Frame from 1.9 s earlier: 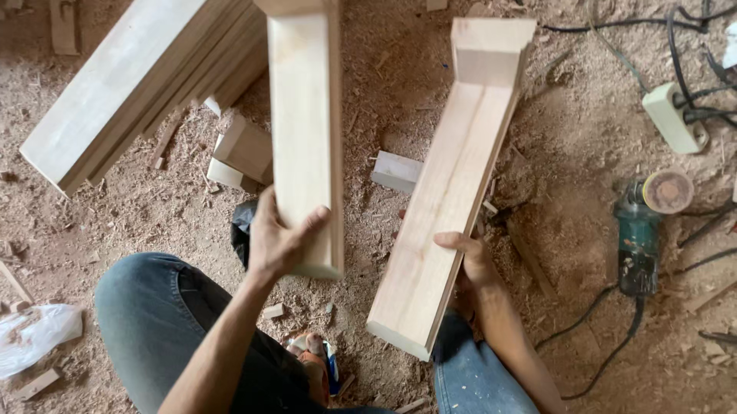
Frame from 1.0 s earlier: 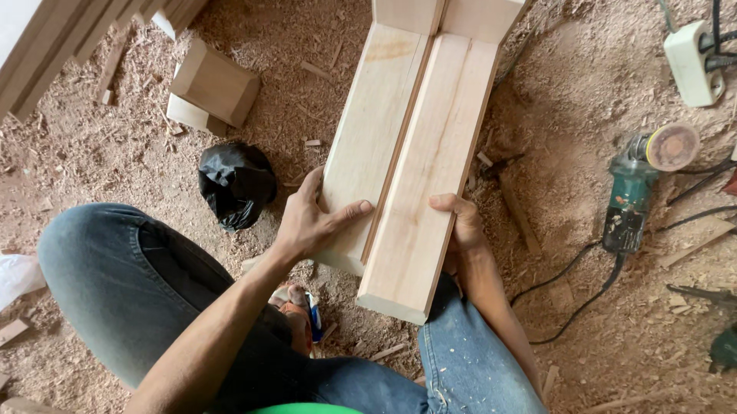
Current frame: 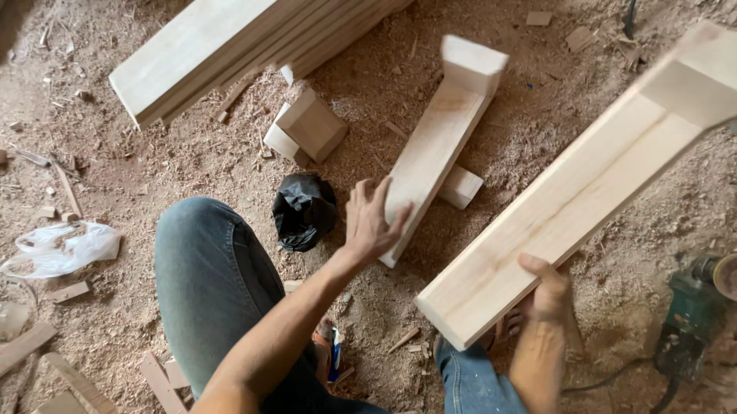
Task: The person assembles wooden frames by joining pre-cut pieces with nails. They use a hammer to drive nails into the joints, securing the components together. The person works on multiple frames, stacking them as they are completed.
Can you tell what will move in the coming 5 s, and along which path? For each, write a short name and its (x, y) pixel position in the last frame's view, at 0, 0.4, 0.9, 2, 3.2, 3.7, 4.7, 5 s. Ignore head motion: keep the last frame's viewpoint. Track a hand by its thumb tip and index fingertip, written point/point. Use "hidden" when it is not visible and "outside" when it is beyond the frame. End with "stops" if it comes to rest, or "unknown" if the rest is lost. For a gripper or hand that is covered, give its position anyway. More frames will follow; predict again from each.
pale wooden piece with angled end: (440, 144) (431, 92) (431, 92) (428, 139) (200, 146) stops
pinkish wooden piece with angled end: (582, 190) (391, 178) (139, 180) stops
wooden side piece with short end: (190, 52) (190, 52) (190, 52) outside (242, 205) (278, 231) outside outside
wooden piece with square end plate: hidden hidden hidden (274, 14) (356, 201) (647, 251) (706, 214) (604, 224)
left hand: (415, 208)/(393, 178) (433, 222)/(373, 162) (197, 167)/(130, 195) (224, 94)/outside (238, 303)/(212, 188) (201, 293)/(198, 173) (217, 316)/(290, 270) (282, 351)/(288, 355)
right hand: (526, 257)/(538, 219) (408, 263)/(403, 239) (387, 236)/(386, 215) (431, 194)/(444, 189) (409, 166)/(396, 111) (697, 273)/(734, 225) (692, 228)/(703, 240) (585, 240)/(593, 259)

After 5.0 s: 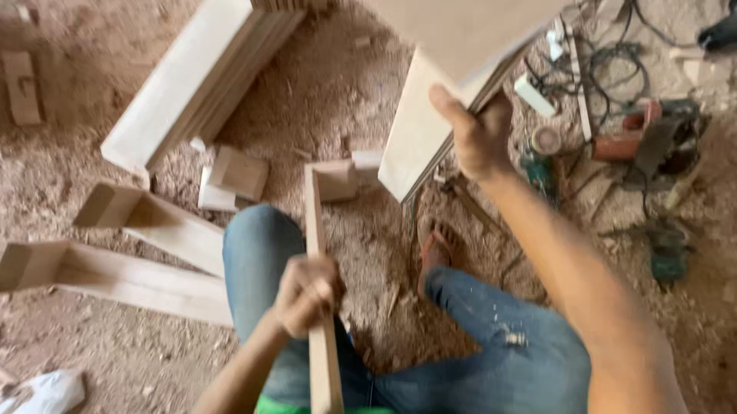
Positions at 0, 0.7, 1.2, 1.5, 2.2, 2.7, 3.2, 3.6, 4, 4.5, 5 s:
wooden side piece with short end: (319, 270) (363, 274) (383, 244) (382, 251) (373, 223) (371, 226) (356, 228) (344, 227) hidden hidden hidden
wooden piece with square end plate: (443, 86) (469, 264) (459, 212) (445, 211) (352, 158) (349, 176) (360, 184) (365, 181) (405, 193) (391, 198) (405, 181)
left hand: (322, 279)/(325, 302) (287, 223)/(328, 233) (299, 207)/(336, 218) (298, 217)/(349, 214) (350, 247)/(347, 208) (256, 247)/(250, 233) (275, 229)/(267, 230) (253, 239)/(256, 234) (257, 239)/(257, 243) (250, 236)/(247, 232) (223, 227)/(228, 231)
right hand: (441, 97)/(452, 109) (422, 199)/(431, 170) (412, 188)/(416, 160) (420, 201)/(425, 159) (418, 189)/(427, 146) (416, 192)/(427, 148) (423, 194)/(434, 149) (421, 198)/(431, 153) (405, 209)/(412, 161) (379, 195)/(385, 154) (399, 200)/(402, 139)

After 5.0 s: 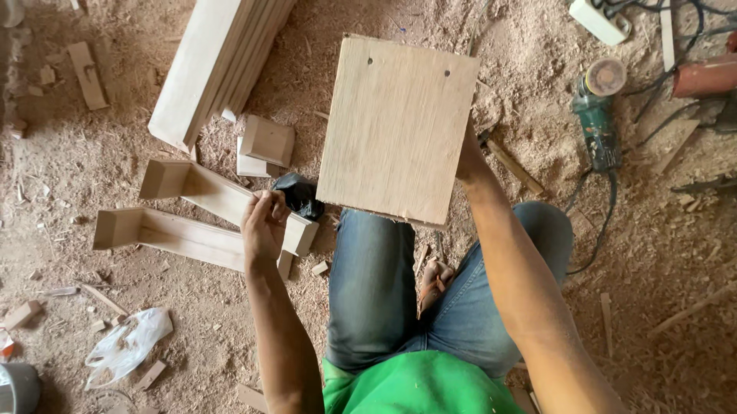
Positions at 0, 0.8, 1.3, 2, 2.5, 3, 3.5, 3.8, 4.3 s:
wooden side piece with short end: hidden hidden hidden hidden hidden hidden (376, 215) (386, 197) hidden
wooden piece with square end plate: (398, 130) (393, 129) (394, 131) (390, 148) (389, 147) (390, 152) (393, 148) (413, 125) (399, 153)
wooden-handled hammer: (509, 162) (509, 162) (474, 152) outside (517, 285) (606, 220) (529, 233) (530, 196) (548, 240)
small steel nail: hidden (417, 167) (406, 197) hidden hidden (399, 229) stops
left hand: (263, 192)/(268, 196) (392, 167)/(397, 164) (403, 209)/(395, 196) (415, 229)/(417, 207) (410, 242)/(410, 219) (385, 198)/(406, 171) (242, 137)/(250, 120) (272, 186)/(275, 184) (399, 237)/(456, 98)
right hand: (425, 156)/(429, 91) (450, 123)/(450, 102) (459, 150)/(463, 153) (658, 297)/(669, 251) (529, 274)/(520, 233) (521, 223)/(529, 208) (438, 210)/(464, 200) (456, 195)/(483, 184) (434, 220)/(457, 202)

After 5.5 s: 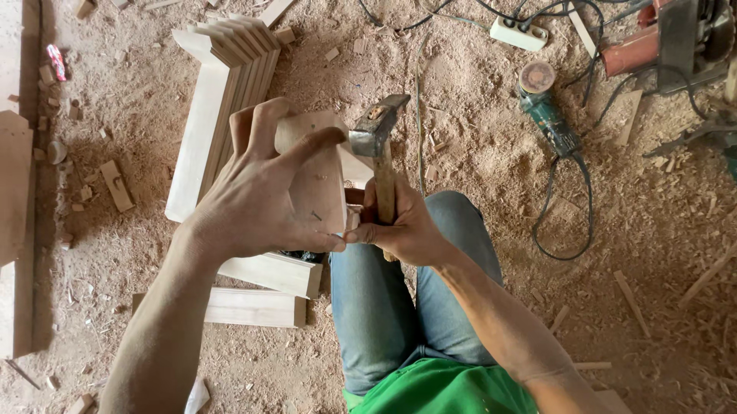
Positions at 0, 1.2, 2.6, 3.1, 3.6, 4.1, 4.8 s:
wooden side piece with short end: (354, 219) (373, 194) hidden hidden hidden hidden hidden
wooden piece with square end plate: (317, 173) (320, 169) (284, 189) (285, 190) (288, 188) (284, 181) (294, 190)
wooden-handled hammer: (382, 167) (388, 238) (349, 200) (512, 137) (350, 219) (352, 215) (356, 226)
left hand: (333, 250)/(337, 136) (328, 243)/(343, 149) (327, 240)/(348, 168) (340, 243)/(353, 158) (327, 238)/(355, 162) (338, 237)/(353, 155) (318, 219)/(358, 153)
right hand: (351, 233)/(375, 205) (386, 264)/(386, 255) (417, 234)/(397, 204) (437, 217)/(413, 202) (425, 231)/(384, 199) (409, 238)/(373, 212) (411, 246)/(370, 221)

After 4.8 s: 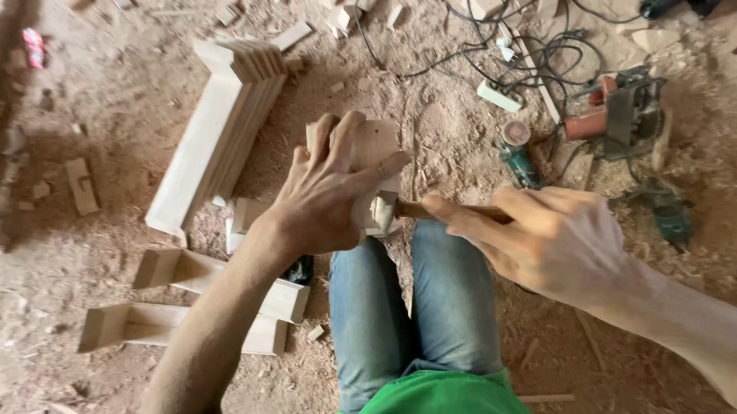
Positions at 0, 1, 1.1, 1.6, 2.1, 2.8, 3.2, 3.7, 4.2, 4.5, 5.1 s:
wooden side piece with short end: hidden (366, 204) (366, 201) (417, 185) (404, 220) (368, 223) (323, 223) (352, 213) (416, 210) (410, 240) (413, 238)
wooden piece with square end plate: (363, 173) (313, 176) (314, 173) (383, 171) (389, 165) (315, 184) (258, 184) (291, 182) (361, 174) (373, 191) (363, 198)
wooden-handled hammer: (415, 209) (477, 214) (476, 213) (503, 209) (441, 205) (480, 219) (468, 213) (459, 212) (463, 236) (446, 242) (462, 237)
left hand: (363, 209)/(411, 151) (312, 239)/(322, 171) (312, 237)/(322, 168) (362, 224)/(398, 135) (390, 224)/(380, 106) (307, 250)/(302, 148) (241, 256)/(227, 164) (292, 247)/(260, 158) (335, 196)/(340, 178) (347, 169)/(355, 167) (340, 165)/(347, 167)
right hand: (458, 232)/(435, 201) (482, 228)/(471, 222) (481, 228)/(470, 222) (498, 223)/(493, 208) (490, 226)/(471, 197) (481, 239)/(483, 213) (472, 235)/(468, 215) (463, 234)/(456, 214) (460, 271)/(461, 235) (442, 280)/(448, 240) (477, 271)/(468, 254)

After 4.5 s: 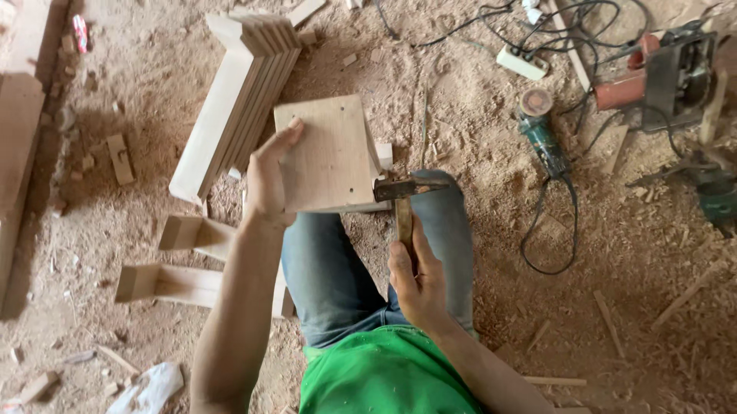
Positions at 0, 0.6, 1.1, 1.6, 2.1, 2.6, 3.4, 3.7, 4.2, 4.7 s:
wooden side piece with short end: (363, 207) (364, 205) (357, 214) (337, 212) (306, 226) (298, 219) (284, 221) (285, 235) (309, 238) (297, 243)
wooden piece with square end plate: (326, 153) (313, 159) (322, 161) (319, 154) (323, 160) (315, 157) (312, 161) (296, 168) (296, 164) (277, 176)
wooden-handled hammer: (403, 213) (420, 208) (404, 215) (406, 203) (386, 176) (364, 188) (370, 181) (349, 180) (344, 185) (332, 182)
small steel nail: hidden hidden hidden hidden hidden hidden (252, 236) (248, 243) (257, 234) (260, 217)
left hand: (293, 126)/(311, 128) (281, 120)/(301, 127) (284, 123)/(303, 128) (277, 132)/(304, 128) (242, 267)/(246, 265) (283, 237)/(287, 238) (252, 239)/(251, 236) (234, 258)/(239, 246) (262, 240)/(264, 225) (271, 219)/(267, 209)
right hand: (394, 251)/(407, 211) (431, 245)/(427, 227) (405, 251)/(415, 210) (402, 246)/(404, 214) (357, 206)/(371, 191) (341, 215)/(361, 198) (345, 216)/(359, 193) (335, 215)/(348, 194) (333, 218)/(348, 198) (348, 232)/(347, 199)

